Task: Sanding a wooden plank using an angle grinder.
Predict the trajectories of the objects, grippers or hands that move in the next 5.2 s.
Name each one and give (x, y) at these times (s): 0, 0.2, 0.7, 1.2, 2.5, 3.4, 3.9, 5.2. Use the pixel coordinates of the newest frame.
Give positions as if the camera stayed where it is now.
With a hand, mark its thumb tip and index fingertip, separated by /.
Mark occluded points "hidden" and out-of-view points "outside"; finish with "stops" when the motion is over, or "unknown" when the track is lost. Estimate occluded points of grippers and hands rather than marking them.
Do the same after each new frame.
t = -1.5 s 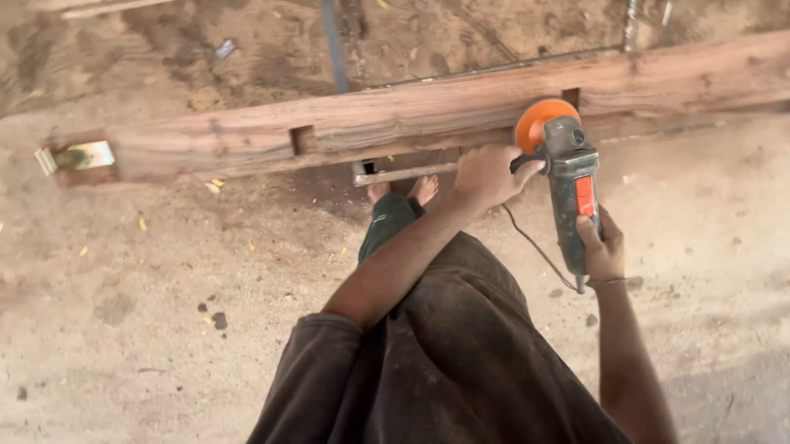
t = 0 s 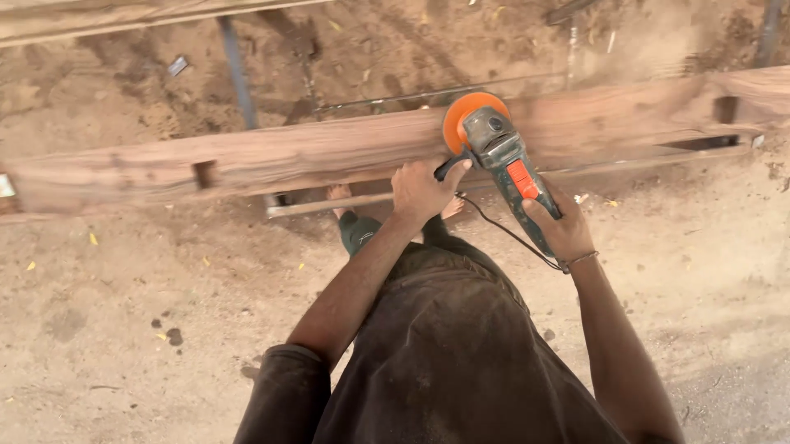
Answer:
angle grinder with orange disc: (506, 163) (577, 163) (554, 155) (402, 182) (413, 205) (710, 170) (693, 162) outside
left hand: (469, 163)/(450, 172) (543, 154)/(512, 168) (526, 147)/(501, 145) (359, 195)/(349, 187) (377, 224)/(366, 214) (684, 175)/(643, 191) (673, 167)/(641, 157) outside
right hand: (525, 202)/(532, 175) (592, 199)/(596, 175) (564, 192)/(566, 173) (430, 213)/(441, 185) (446, 245)/(459, 224) (729, 209)/(730, 186) (707, 203)/(706, 175) outside

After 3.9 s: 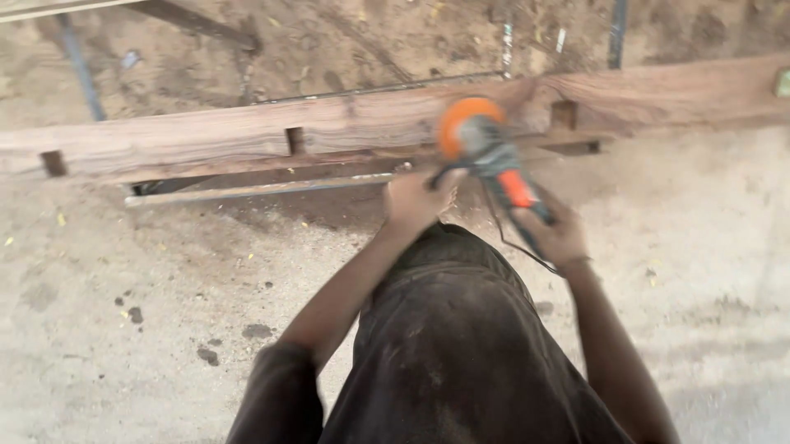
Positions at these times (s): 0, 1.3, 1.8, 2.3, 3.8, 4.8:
angle grinder with orange disc: (500, 170) (706, 126) (713, 147) (562, 154) outside (648, 164)
left hand: (464, 175)/(451, 163) (669, 128)/(632, 143) (694, 136)/(659, 138) (525, 162)/(511, 153) outside/(761, 83) (623, 157)/(607, 146)
right hand: (517, 214)/(528, 184) (731, 172)/(734, 148) (712, 191)/(711, 175) (587, 197)/(592, 165) outside/(786, 155) (659, 215)/(659, 189)

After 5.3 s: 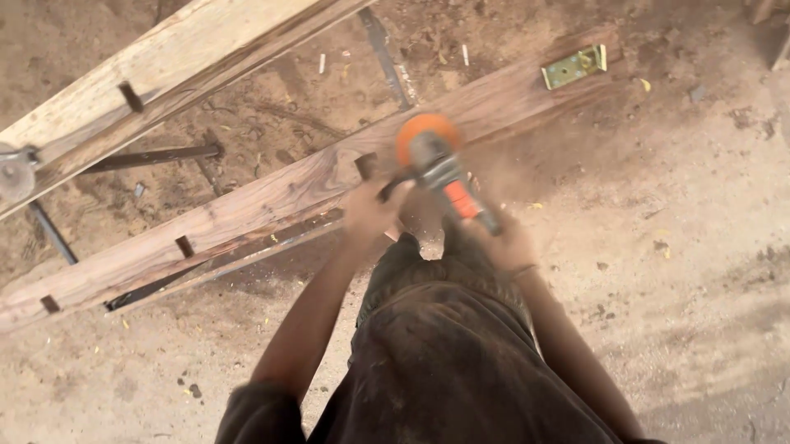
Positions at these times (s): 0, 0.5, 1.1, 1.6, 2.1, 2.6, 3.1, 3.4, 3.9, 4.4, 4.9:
angle grinder with orange disc: (447, 180) (415, 201) (536, 239) (500, 323) (443, 279) (375, 253) (337, 227) (326, 215) (242, 221) (230, 221) (319, 192)
long reddish-brown wooden plank: (183, 241) (183, 241) (186, 237) (182, 247) (186, 238) (180, 240) (188, 236) (184, 233) (171, 230) (186, 228) (199, 233)
left hand: (412, 184)/(399, 184) (370, 215)/(361, 203) (275, 196)/(249, 173) (186, 215)/(179, 199) (188, 214)/(195, 205) (184, 232)/(155, 220) (195, 240)/(162, 225) (192, 236)/(163, 220) (190, 234)/(160, 219) (201, 229)/(173, 211) (206, 232)/(181, 224)
right hand: (464, 224)/(478, 197) (420, 240)/(429, 201) (514, 279)/(518, 267) (471, 329)/(473, 322) (419, 308)/(424, 308) (378, 290)/(374, 262) (331, 273)/(345, 242) (320, 256)/(333, 226) (243, 256)/(259, 227) (228, 256)/(248, 223) (319, 229)/(336, 199)

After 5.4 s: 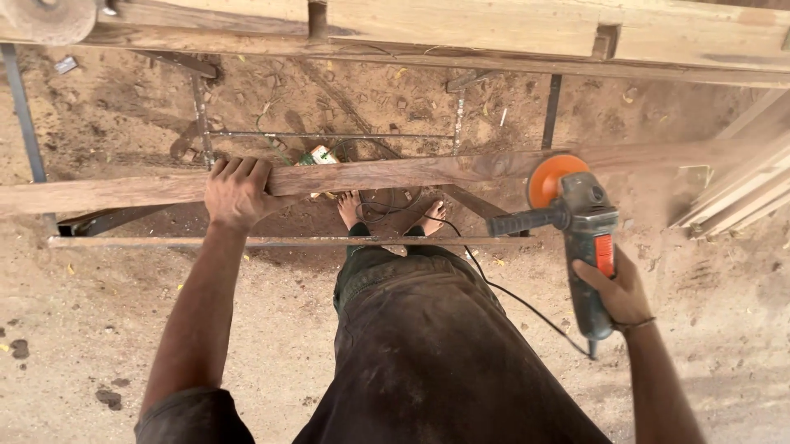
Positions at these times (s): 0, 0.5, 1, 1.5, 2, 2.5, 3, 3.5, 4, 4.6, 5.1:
angle grinder with orange disc: (586, 237) (451, 226) (542, 235) (627, 233) (563, 233) (639, 229) (749, 216) (666, 215) (728, 218) (731, 226) (774, 251)
long reddish-brown wooden plank: (247, 183) (248, 182) (253, 184) (276, 185) (301, 183) (332, 181) (340, 180) (349, 180) (339, 181) (344, 180) (334, 175)
left hand: (303, 202)/(264, 169) (304, 201)/(267, 173) (302, 202)/(263, 173) (304, 200)/(271, 177) (294, 196)/(270, 175) (295, 198)/(265, 177) (290, 195)/(259, 180) (289, 197)/(265, 172) (279, 198)/(253, 177) (285, 197)/(260, 175) (292, 196)/(265, 167)
right hand: (578, 264)/(584, 250) (450, 264)/(460, 230) (535, 266)/(548, 243) (619, 258)/(624, 248) (558, 263)/(569, 240) (631, 257)/(635, 249) (735, 232)/(734, 232) (658, 246)/(657, 237) (716, 243)/(715, 241) (713, 250)/(708, 247) (753, 268)/(745, 260)

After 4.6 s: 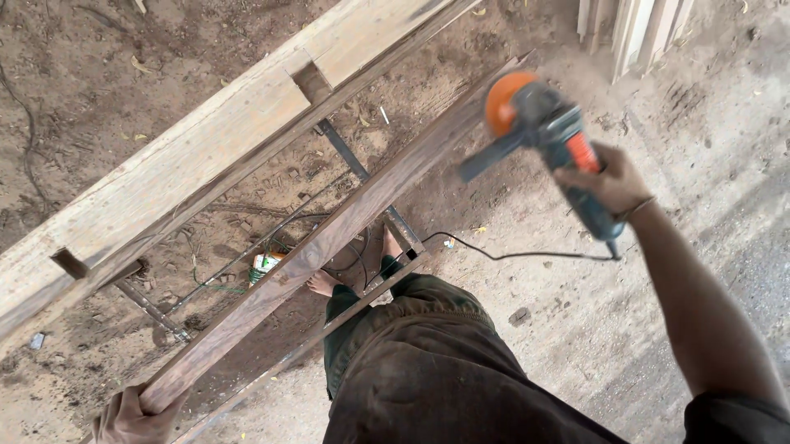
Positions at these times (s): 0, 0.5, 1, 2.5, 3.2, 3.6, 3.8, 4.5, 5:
angle grinder with orange disc: (562, 141) (611, 141) (430, 298) (156, 402) (120, 429) outside outside outside outside
long reddish-brown wooden plank: (235, 327) (220, 333) (145, 406) outside outside outside outside outside outside
left hand: (185, 389)/(147, 394) (190, 384)/(149, 382) (158, 401)/(130, 382) outside outside outside outside outside outside
right hand: (558, 179)/(563, 167) (602, 173)/(599, 161) (432, 334)/(433, 313) (179, 437)/(180, 390) outside/(120, 410) unknown

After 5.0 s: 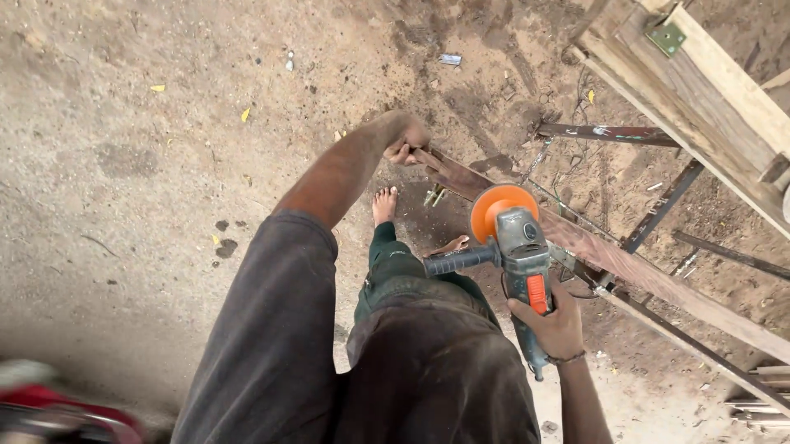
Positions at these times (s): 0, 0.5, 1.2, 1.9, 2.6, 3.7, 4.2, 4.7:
angle grinder with orange disc: (523, 265) (481, 240) (496, 245) (573, 307) (524, 266) (623, 333) (598, 299) (669, 343)
long reddish-brown wooden plank: (654, 281) (652, 284) (656, 279) (686, 288) (684, 286) (664, 286) (654, 286) (655, 292)
left hand: (424, 154)/(426, 169) (426, 150)/(429, 167) (426, 153)/(431, 172) (424, 151)/(419, 167) (422, 148)/(422, 168) (410, 144)/(412, 156) (410, 144)/(411, 156) (412, 142)/(404, 157)
right hand: (511, 303)/(526, 282) (473, 281)/(488, 253) (490, 286)/(507, 263) (556, 331)/(566, 320) (518, 303)/(537, 274) (607, 357)/(613, 346) (589, 332)/(600, 305) (656, 367)/(662, 355)

